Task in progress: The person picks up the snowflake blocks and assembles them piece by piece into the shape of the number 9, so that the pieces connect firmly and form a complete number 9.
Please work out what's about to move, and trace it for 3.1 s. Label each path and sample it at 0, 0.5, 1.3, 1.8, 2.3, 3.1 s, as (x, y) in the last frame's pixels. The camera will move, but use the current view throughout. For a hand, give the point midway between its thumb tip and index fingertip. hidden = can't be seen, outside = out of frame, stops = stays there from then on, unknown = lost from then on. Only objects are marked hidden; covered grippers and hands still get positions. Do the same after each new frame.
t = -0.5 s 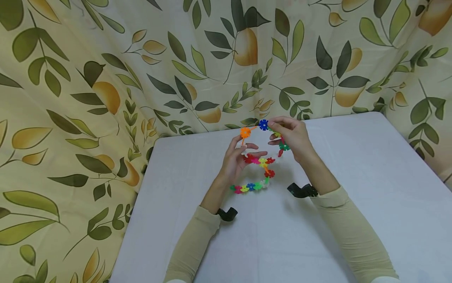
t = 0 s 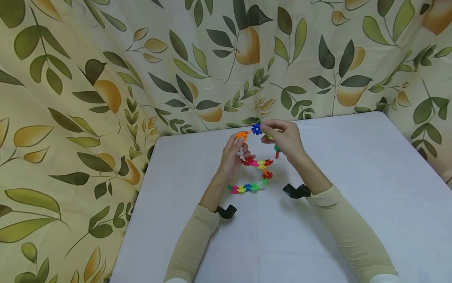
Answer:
colorful snowflake block chain: (261, 164) (259, 166) (259, 165) (256, 157) (254, 153) (254, 151)
left hand: (252, 137) (251, 138) (248, 136) (241, 133) stops
right hand: (269, 126) (265, 127) (262, 124) (271, 127) (276, 131) (277, 130)

